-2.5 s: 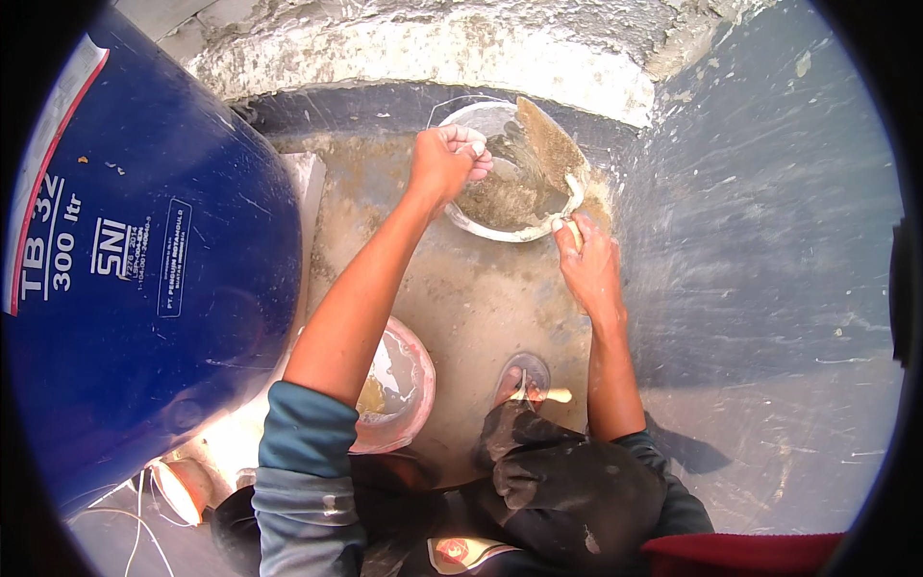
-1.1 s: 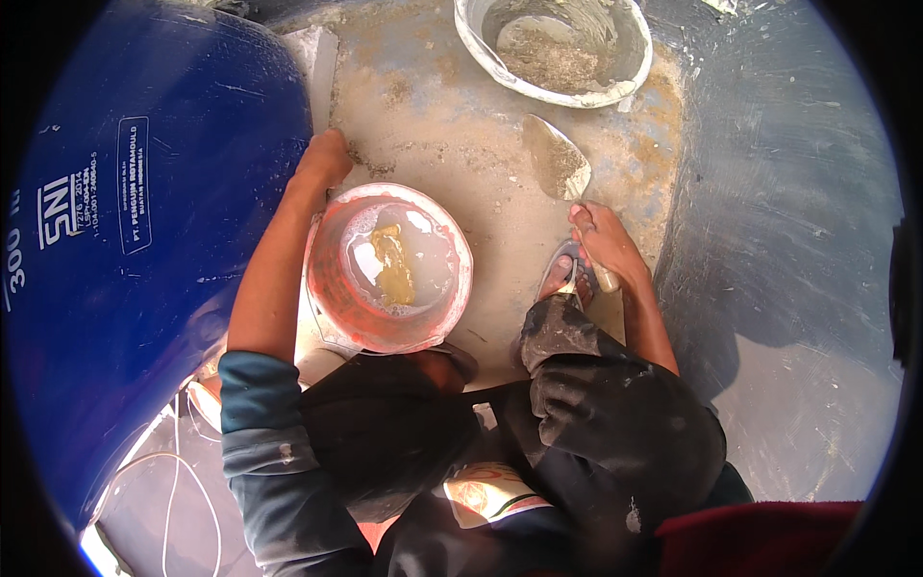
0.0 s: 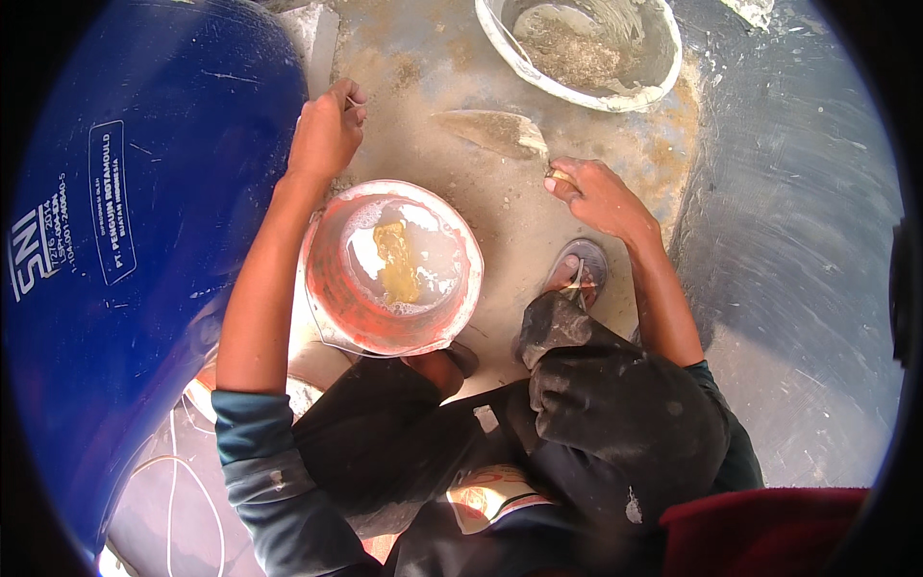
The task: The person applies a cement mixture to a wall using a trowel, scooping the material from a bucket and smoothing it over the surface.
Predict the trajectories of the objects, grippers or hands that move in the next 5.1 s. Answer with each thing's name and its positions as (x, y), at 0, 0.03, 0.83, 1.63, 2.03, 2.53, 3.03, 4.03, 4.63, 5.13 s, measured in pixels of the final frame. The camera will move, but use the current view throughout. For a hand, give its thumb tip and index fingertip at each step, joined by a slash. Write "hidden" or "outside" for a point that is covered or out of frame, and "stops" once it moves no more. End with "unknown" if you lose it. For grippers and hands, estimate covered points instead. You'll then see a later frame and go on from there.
trowel with wooden handle: (515, 138) (535, 137) (568, 170) (584, 181) (456, 174) (408, 155) (489, 133) (460, 116) (655, 29) (720, 64)
red water bucket: (392, 268) (392, 268) (392, 268) (397, 292) (401, 316) (396, 327) (395, 325) (396, 326) (391, 317) (391, 306)
left hand: (352, 112)/(356, 101) (354, 106)/(358, 95) outside (337, 260)/(351, 240) (341, 319)/(349, 284) (345, 329)/(352, 298) (352, 327)/(337, 300) (355, 342)/(330, 302) (328, 291)/(329, 270) (458, 88)/(428, 52)
right hand: (553, 185)/(558, 178) (566, 184)/(572, 183) (591, 216)/(596, 231) (597, 220)/(594, 232) (491, 206)/(502, 211) (470, 148)/(455, 139) (514, 155)/(528, 172) (530, 164)/(522, 185) (689, 101)/(696, 97) (771, 160)/(764, 116)

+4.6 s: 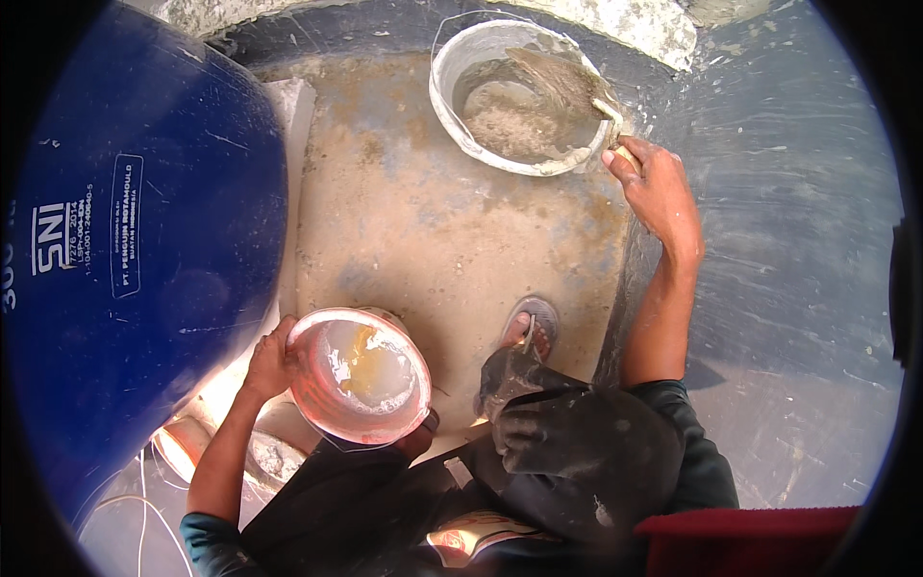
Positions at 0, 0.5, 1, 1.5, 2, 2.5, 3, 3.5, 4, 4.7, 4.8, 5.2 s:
trowel with wooden handle: (580, 95) (638, 114) (564, 135) (510, 161) (493, 202) (469, 155) (458, 229) (466, 167) (449, 166) (452, 166) (459, 151) (428, 139)
white mortar bucket: (521, 97) (521, 97) (444, 126) (419, 133) (414, 121) (443, 172) (445, 182) (443, 172) (444, 172) (407, 166) (398, 165) (371, 169)
left hand: (299, 351)/(299, 331) (413, 165)/(389, 131) (385, 133)/(380, 120) (366, 135)/(357, 126) (364, 128)/(357, 128) (406, 127)/(388, 137) (402, 125)/(394, 146) (397, 105)/(384, 129) (403, 101)/(392, 126) (348, 128)/(328, 133) (334, 152)/(301, 159) (354, 337)/(355, 331)
right hand: (611, 154)/(619, 149) (692, 189)/(683, 152) (631, 190)/(606, 162) (557, 228)/(553, 193) (532, 255)/(534, 225) (496, 204)/(500, 196) (470, 231)/(485, 254) (472, 217)/(487, 225) (473, 223)/(481, 224) (503, 225)/(519, 220) (503, 206)/(524, 197) (467, 190)/(486, 178)

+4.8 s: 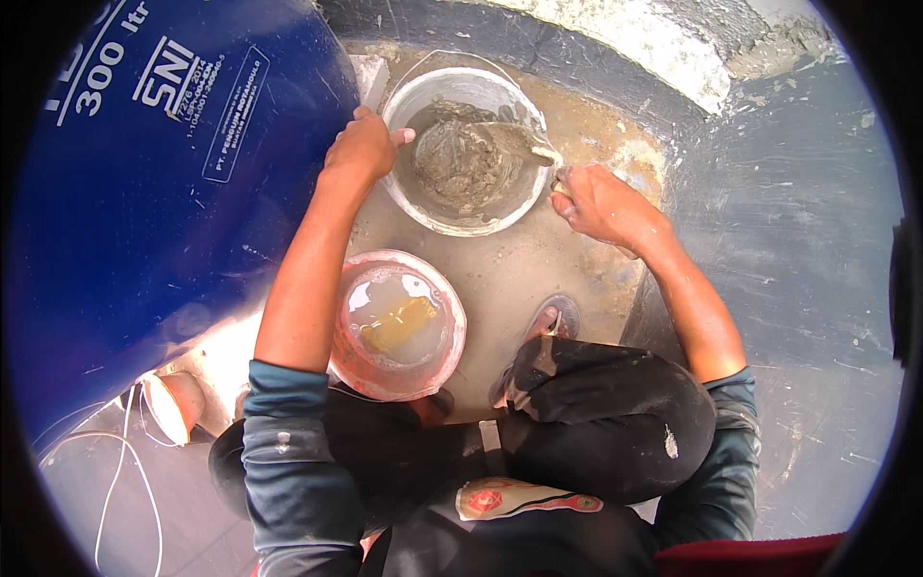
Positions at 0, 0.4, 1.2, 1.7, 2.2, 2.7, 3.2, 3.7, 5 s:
trowel with wooden handle: (525, 147) (499, 132) (497, 138) (517, 130) (490, 209) (498, 184) (533, 157) (501, 213) (533, 138)
white mortar bucket: (464, 151) (444, 149) (449, 148) (492, 151) (497, 163) (501, 158) (508, 160) (515, 170) (506, 160)
left hand: (409, 127)/(374, 128) (385, 309)/(386, 304) (391, 175)/(363, 176) (438, 159)/(429, 142) (451, 161)/(438, 151) (457, 147)/(451, 113) (483, 154)/(470, 126) (476, 159)/(470, 138) (460, 145)/(454, 125)
right hand: (557, 199)/(573, 196) (528, 181)/(543, 176) (520, 186)/(535, 190) (542, 170)/(545, 170) (518, 207)/(518, 230) (529, 228)/(532, 230) (558, 202)/(560, 205) (519, 219)/(518, 235) (530, 204)/(536, 205)

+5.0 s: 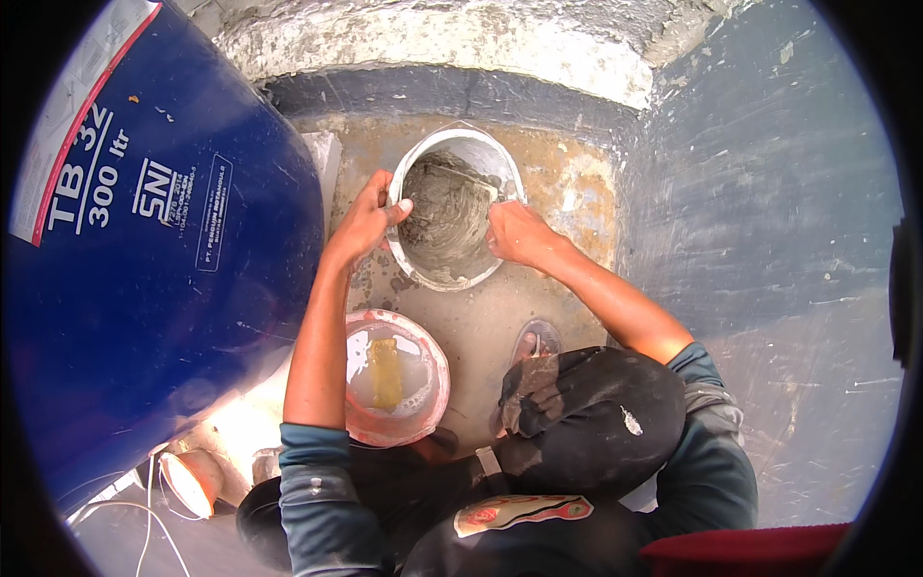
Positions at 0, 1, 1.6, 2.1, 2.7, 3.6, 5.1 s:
trowel with wooden handle: (476, 182) (482, 199) (466, 257) (492, 181) (469, 219) (471, 223) (491, 233)
white mortar bucket: (456, 208) (469, 208) (465, 212) (467, 218) (461, 210) (449, 210) (474, 215)
left hand: (410, 204)/(403, 186) (431, 199)/(421, 185) (435, 205)/(423, 189) (440, 214)/(430, 192) (421, 197)/(414, 182) (407, 201)/(399, 185) (440, 194)/(427, 187)
right hand: (486, 243)/(492, 242) (499, 264)/(499, 264) (487, 280)/(503, 286) (511, 231)/(515, 228) (492, 252)/(497, 263) (502, 258)/(506, 259) (510, 277)/(513, 282)

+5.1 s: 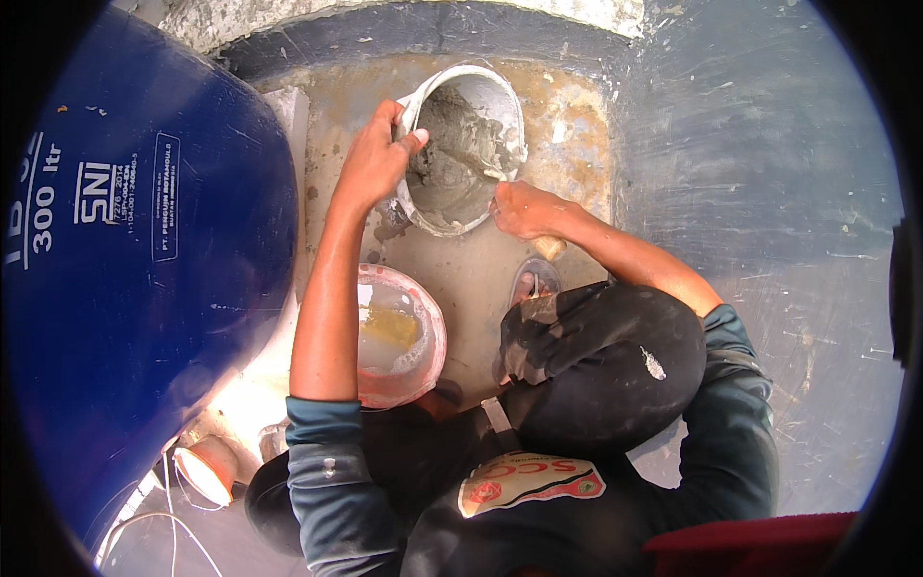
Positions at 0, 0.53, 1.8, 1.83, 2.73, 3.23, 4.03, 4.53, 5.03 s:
trowel with wooden handle: (480, 169) (499, 122) (468, 110) (477, 119) (487, 169) (486, 133) (455, 183) (467, 151) (438, 190)
white mortar bucket: (460, 150) (455, 150) (456, 145) (459, 145) (473, 146) (461, 147) (446, 143) (448, 148) (439, 150)
left hand: (420, 131)/(405, 125) (417, 136)/(407, 123) (409, 130)/(399, 118) (414, 128)/(404, 117) (446, 135)/(430, 111) (450, 126)/(429, 103) (403, 132)/(392, 116) (412, 136)/(399, 121) (415, 138)/(395, 121)
right hand: (505, 215)/(508, 220) (532, 155)/(541, 155) (493, 175)/(491, 172) (494, 181)/(493, 177) (499, 211)/(508, 210) (504, 175)/(511, 171) (496, 220)/(502, 217) (517, 190)/(522, 192) (467, 202)/(468, 221)

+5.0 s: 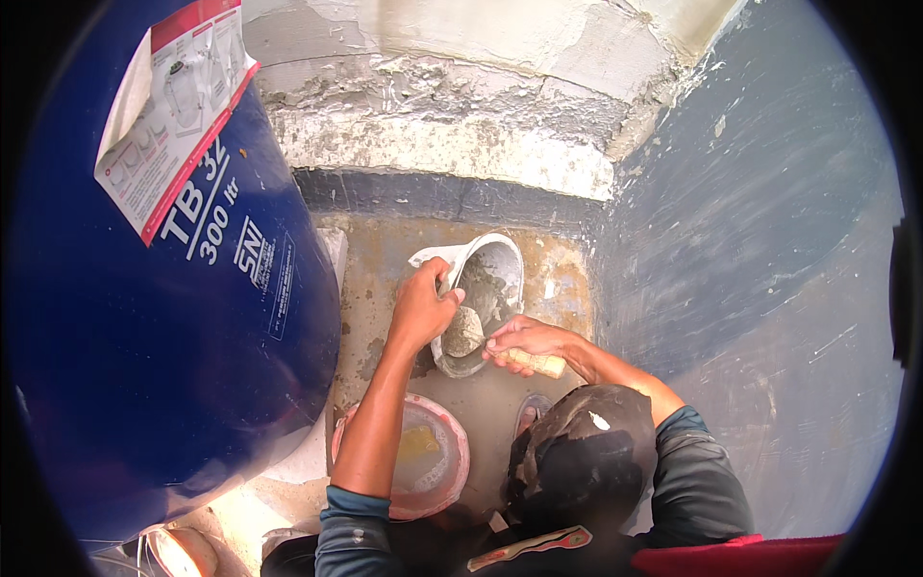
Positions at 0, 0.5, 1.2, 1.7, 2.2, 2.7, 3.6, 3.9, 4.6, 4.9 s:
trowel with wooden handle: (469, 335) (466, 230) (461, 216) (446, 215) (437, 294) (444, 253) (486, 254) (488, 313) (472, 283) (453, 290)
white mortar bucket: (475, 303) (423, 230) (412, 227) (426, 242) (432, 242) (424, 245) (419, 237) (411, 248) (413, 280) (413, 280)
left hand: (457, 292)/(442, 277) (388, 239)/(379, 233) (368, 257)/(357, 256) (393, 273)/(380, 266) (403, 278)/(392, 265) (382, 264)/(376, 271) (378, 235)/(375, 228) (366, 251)/(365, 246) (403, 427)/(391, 433) (380, 430)/(391, 437)
right hand: (492, 345)/(491, 361) (526, 248)/(504, 269) (514, 225)/(507, 250) (478, 240)/(490, 237) (462, 291)/(479, 306) (485, 286)/(492, 282) (512, 292)/(507, 307) (524, 322)/(522, 339) (511, 298)/(515, 319) (488, 303)/(493, 322)

